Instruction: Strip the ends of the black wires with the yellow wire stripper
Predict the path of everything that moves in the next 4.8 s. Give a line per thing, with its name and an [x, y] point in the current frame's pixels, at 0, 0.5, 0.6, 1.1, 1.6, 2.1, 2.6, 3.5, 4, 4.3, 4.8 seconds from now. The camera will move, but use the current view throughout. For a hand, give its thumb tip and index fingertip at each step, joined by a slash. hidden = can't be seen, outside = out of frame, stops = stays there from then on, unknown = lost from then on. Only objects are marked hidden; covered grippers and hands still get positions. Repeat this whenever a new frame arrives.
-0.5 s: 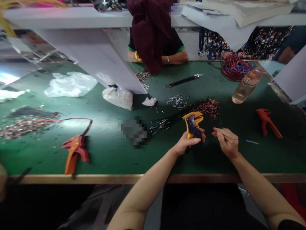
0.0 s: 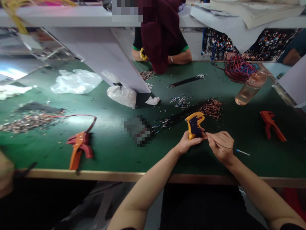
yellow and navy wire stripper: [194, 125] [192, 124] [192, 125] [192, 122] [200, 130] [202, 132] [200, 128] [198, 127] stops
black wire with blue and white tip: [225, 146] [224, 146] [224, 146] [231, 130] [233, 126] [231, 126] [231, 127] [232, 138] [228, 143] stops
left hand: [203, 140]/[204, 131] [203, 136]/[201, 135] [203, 135]/[199, 137] [200, 138]/[202, 132] [204, 148]/[208, 141] [206, 148]/[207, 144] [208, 142]/[202, 144] [206, 144]/[207, 136] [207, 143]/[206, 136] [207, 142]/[205, 140] [208, 139]/[199, 143]
right hand: [210, 136]/[204, 135] [209, 136]/[203, 135] [209, 137]/[203, 135] [224, 127]/[216, 132] [226, 123]/[219, 128] [224, 124]/[218, 128] [224, 123]/[217, 128] [216, 133]/[210, 133] [212, 137]/[207, 136] [212, 137]/[207, 138] [214, 137]/[208, 138]

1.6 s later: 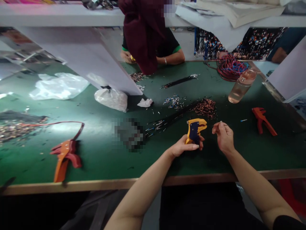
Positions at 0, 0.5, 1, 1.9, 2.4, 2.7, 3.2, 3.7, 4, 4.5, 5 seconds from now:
black wire with blue and white tip: [227, 124] [225, 124] [225, 125] [226, 136] [222, 141] [223, 142] [223, 143] [223, 126] stops
left hand: [199, 148]/[203, 141] [200, 148]/[202, 144] [203, 142]/[197, 144] [200, 144]/[202, 136] [201, 142]/[201, 136] [202, 141]/[200, 139] [202, 138]/[194, 144] [198, 145]/[201, 139] [200, 150]/[203, 143] [202, 150]/[201, 147] [203, 145]/[198, 146]
right hand: [220, 122]/[213, 127] [218, 122]/[212, 127] [218, 122]/[212, 127] [210, 132]/[204, 133] [207, 136]/[201, 136] [206, 136]/[201, 138] [208, 136]/[202, 138] [218, 123]/[214, 128] stops

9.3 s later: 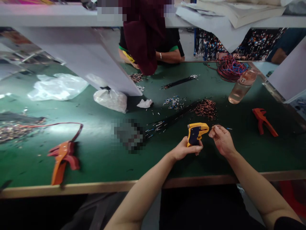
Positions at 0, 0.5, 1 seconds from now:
yellow and navy wire stripper: [195, 134] [184, 125] [185, 124]
left hand: [203, 150]/[201, 148] [195, 140]/[197, 138] [194, 139]/[199, 129]
right hand: [214, 127]/[212, 130] [216, 124]/[214, 127] [209, 130]/[206, 133]

